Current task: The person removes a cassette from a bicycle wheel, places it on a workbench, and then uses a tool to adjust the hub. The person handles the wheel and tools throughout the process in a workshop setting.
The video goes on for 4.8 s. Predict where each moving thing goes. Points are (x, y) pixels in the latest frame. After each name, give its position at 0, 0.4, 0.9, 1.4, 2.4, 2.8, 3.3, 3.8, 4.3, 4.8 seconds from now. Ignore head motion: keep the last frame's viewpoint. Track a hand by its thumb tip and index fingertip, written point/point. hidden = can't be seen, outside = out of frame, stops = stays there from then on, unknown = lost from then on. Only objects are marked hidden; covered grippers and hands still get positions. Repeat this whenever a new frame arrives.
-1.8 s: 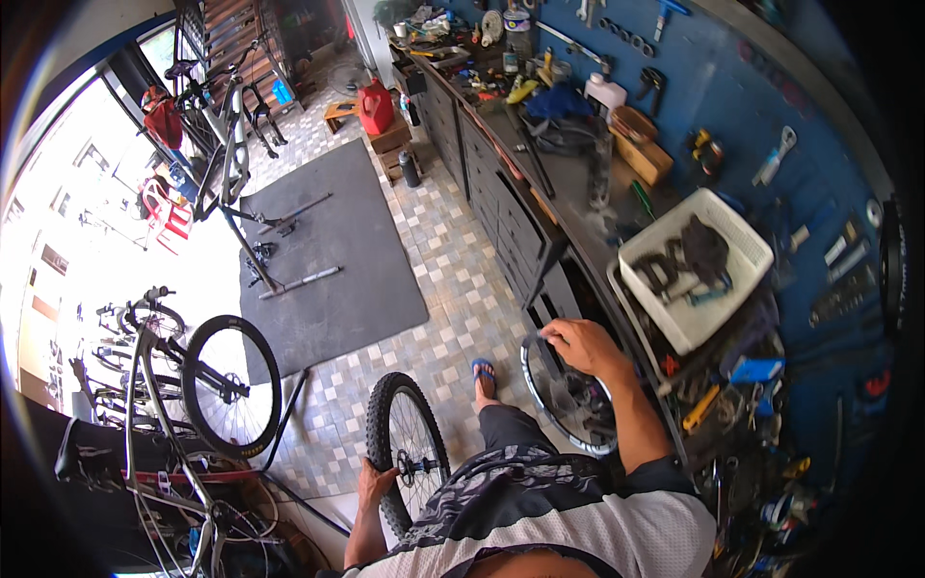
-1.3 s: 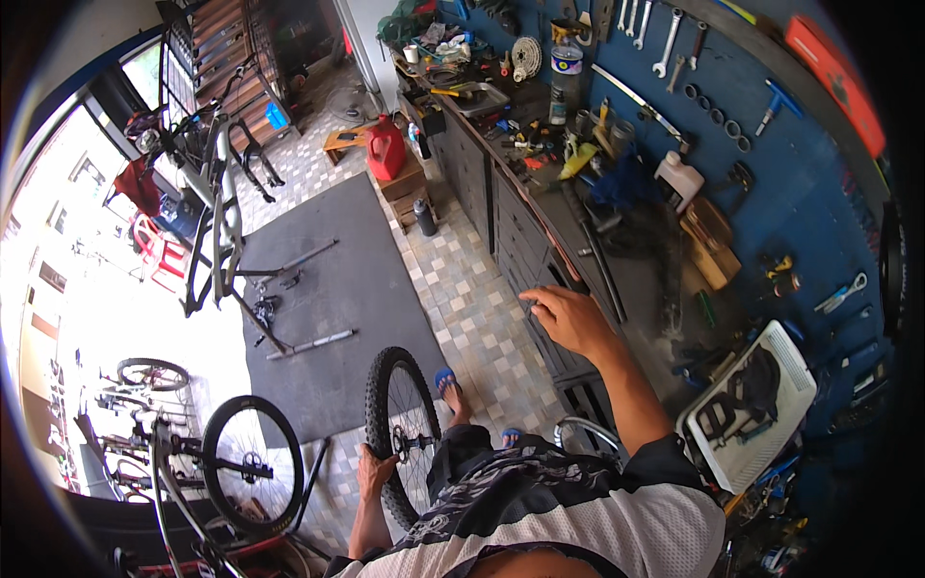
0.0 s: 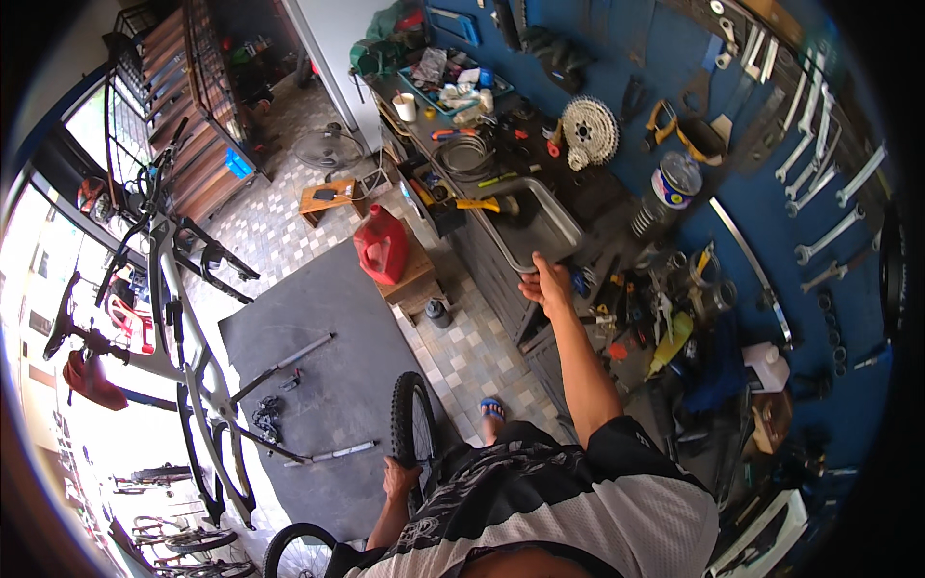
bicycle wheel with knobby tire: (415, 436) (415, 431) (411, 445) (412, 434) (406, 444) (407, 443) (408, 460) (410, 481) (429, 488) (433, 487)
metal tray with yellow brush: (530, 224) (533, 221) (549, 132) (539, 173) (540, 220) stops
blue cloth: (714, 368) (714, 368) (714, 368) (714, 368) (731, 374) (827, 420) (719, 436) stops
dark gray rag: (706, 420) (706, 420) (706, 420) (706, 420) (706, 420) (706, 420) (712, 379) (805, 419) (773, 398) (700, 372)
left hand: (423, 469)/(390, 461) (422, 462)/(389, 455) (415, 458)/(383, 451) (405, 457)/(375, 447) (397, 468)/(367, 453) (396, 469)/(365, 453) (397, 483)/(366, 467) (397, 506)/(365, 491) (421, 506)/(388, 494) (422, 500)/(393, 489)
right hand: (535, 253)/(531, 269) (540, 254)/(538, 263) (577, 159)/(572, 175) (545, 199)/(540, 213) (739, 382)/(757, 380) (844, 427)/(845, 427) (678, 396)/(710, 385) (815, 433)/(824, 437) (790, 403)/(803, 401) (660, 511)/(665, 501)

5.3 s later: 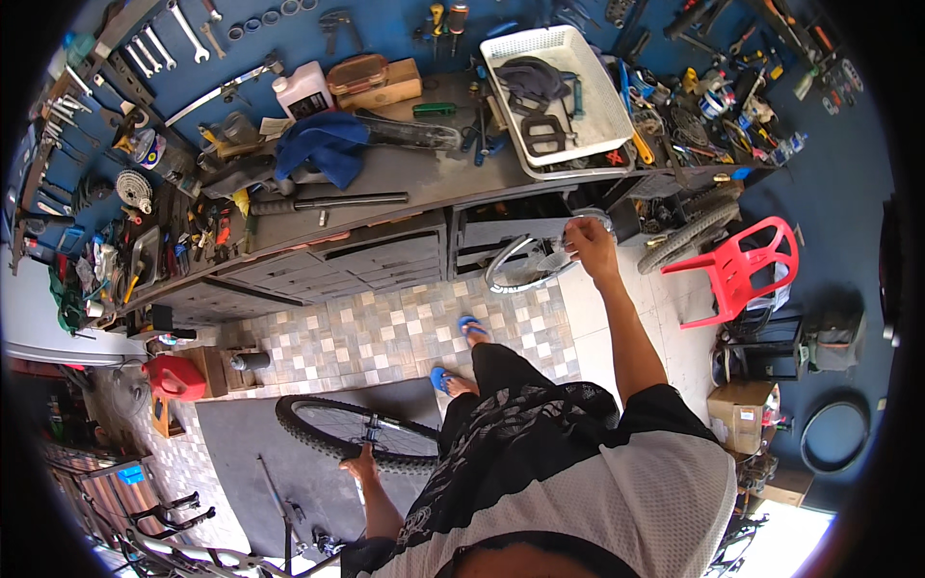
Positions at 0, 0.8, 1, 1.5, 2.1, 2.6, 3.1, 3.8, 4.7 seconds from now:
bicycle wheel with knobby tire: (361, 436) (490, 397) (500, 396) (500, 396) (500, 396) (500, 406) (501, 402) (497, 391) (546, 393)
black tool drawer: (509, 220) (498, 230) (503, 236) (510, 258) (515, 251) (513, 248) (512, 253) (505, 221) (506, 211)
left hand: (367, 442)/(343, 462) (496, 443)/(465, 454) (510, 445)/(479, 456) (512, 443)/(482, 459) (511, 442)/(483, 455) (504, 456)/(476, 467) (509, 450)/(483, 460) (507, 444)/(481, 453) (518, 424)/(485, 434)
right hand: (567, 225)/(569, 225) (538, 241)/(531, 234) (543, 252)/(536, 246) (554, 305)/(549, 295) (554, 302)/(553, 284) (559, 283)/(567, 291) (524, 296)/(521, 298) (510, 230)/(504, 234) (633, 308)/(622, 288)

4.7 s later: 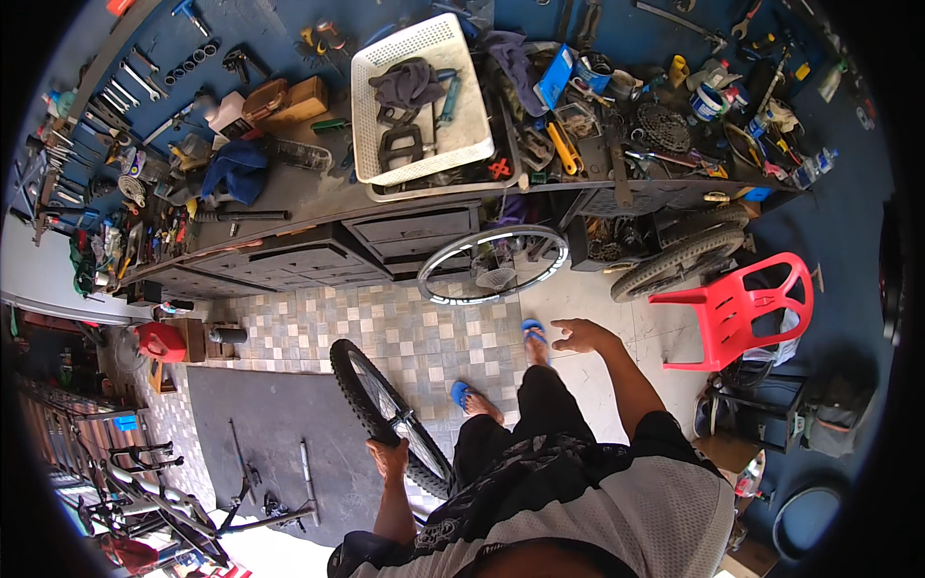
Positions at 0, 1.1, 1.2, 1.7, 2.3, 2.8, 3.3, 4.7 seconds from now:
bicycle wheel with knobby tire: (393, 420) (461, 366) (459, 366) (474, 368) (505, 357) stops
purple cloth: (512, 65) (512, 65) (511, 52) outside (563, 37) stops
flat blue package: (554, 77) (554, 77) (554, 77) (554, 77) (559, 78) (602, 80) (598, 84) (594, 64)
white plastic basket with pedal and rag: (419, 101) (419, 101) (419, 101) (419, 101) (419, 101) (419, 101) (419, 101) (427, 149)
left hand: (406, 440)/(374, 441) (507, 385)/(467, 395) (506, 387)/(468, 396) (525, 394)/(492, 405) (538, 253)/(522, 257) (519, 140)/(505, 124) (576, 131)/(567, 110) (373, 221)/(375, 246)
right hand: (552, 350)/(552, 323) (511, 101)/(535, 61) (491, 92)/(520, 53) (542, 13)/outside (541, 115)/(540, 91) (609, 108)/(600, 93) (601, 113)/(592, 96) (505, 154)/(509, 142)

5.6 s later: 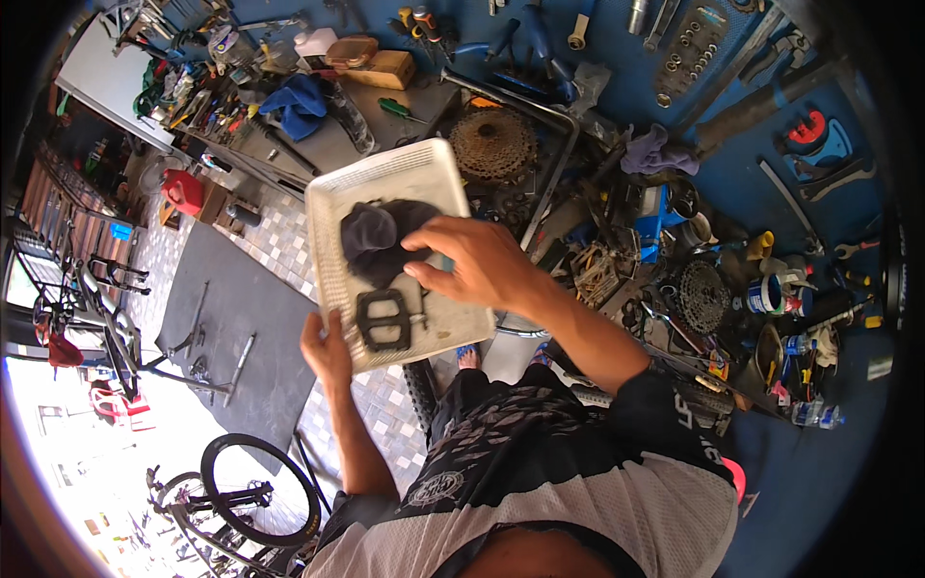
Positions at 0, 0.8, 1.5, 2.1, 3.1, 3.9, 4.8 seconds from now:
white plastic basket with pedal and rag: (397, 257) (329, 311) (339, 316) (341, 314) (350, 312) (405, 167) (477, 161)
rusty cassette: (493, 143) (481, 144) (493, 87) (489, 99) (497, 144) (497, 144) hidden
left hand: (332, 311)/(328, 324) (294, 375)/(298, 396) (302, 377)/(304, 400) (305, 380)/(303, 402) (306, 371)/(304, 396) (334, 223)/(325, 247) (503, 252)/(502, 229)
right hand: (417, 269)/(421, 248) (512, 182)/(480, 136) (495, 86)/(486, 72) (507, 104)/(501, 92) (497, 220)/(487, 202) (632, 242)/(630, 231) (634, 302)/(650, 274)

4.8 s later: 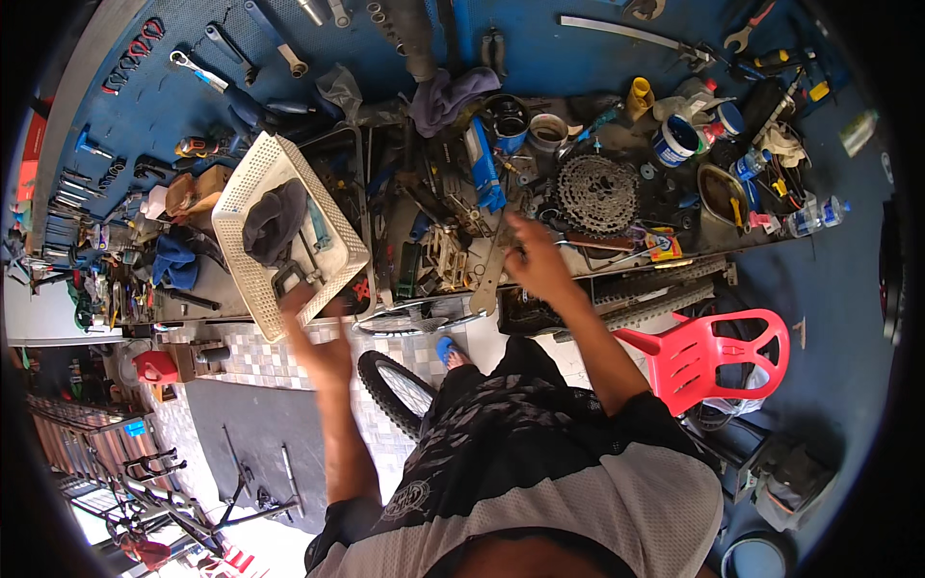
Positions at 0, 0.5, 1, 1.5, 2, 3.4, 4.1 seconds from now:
bicycle wheel with knobby tire: (397, 393) (397, 393) (397, 393) (397, 393) (397, 393) (464, 416) (512, 430)
small yellow packet: (662, 244) (662, 244) (662, 244) (662, 244) (657, 246) hidden (749, 157)
left hand: (335, 304)/(313, 291) (409, 263)/(392, 234) (395, 265)/(370, 244) (564, 257)/(570, 225) (559, 257)/(563, 242) (503, 457)/(467, 450) (541, 453)/(506, 449)
right hand: (513, 249)/(511, 214) (521, 251)/(508, 234) (615, 193)/(612, 179) (633, 204)/(635, 183) (645, 240)/(645, 230) unknown

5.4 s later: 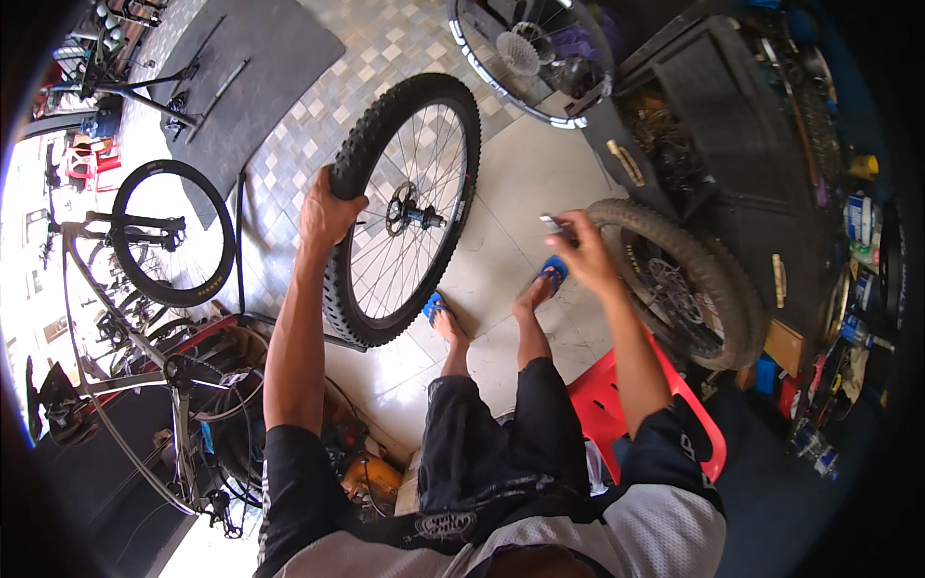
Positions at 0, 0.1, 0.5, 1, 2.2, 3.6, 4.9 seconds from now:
bicycle wheel with knobby tire: (405, 211) (397, 209) (370, 216) (358, 221) (364, 218) (374, 215) (374, 208)
small metal hub tool: (556, 225) (498, 237) (438, 233) (427, 236) (438, 236) (446, 237) (426, 227)
left hand: (362, 199)/(334, 169) (348, 197)/(321, 167) (314, 222)/(290, 194) (308, 234)/(283, 205) (315, 226)/(292, 196) (315, 220)/(289, 187) (304, 208)/(277, 175)
right hand: (555, 236)/(561, 220) (494, 244)/(502, 234) (439, 235)/(445, 241) (429, 232)/(439, 251) (430, 239)/(443, 235) (442, 238)/(453, 242) (426, 228)/(439, 239)

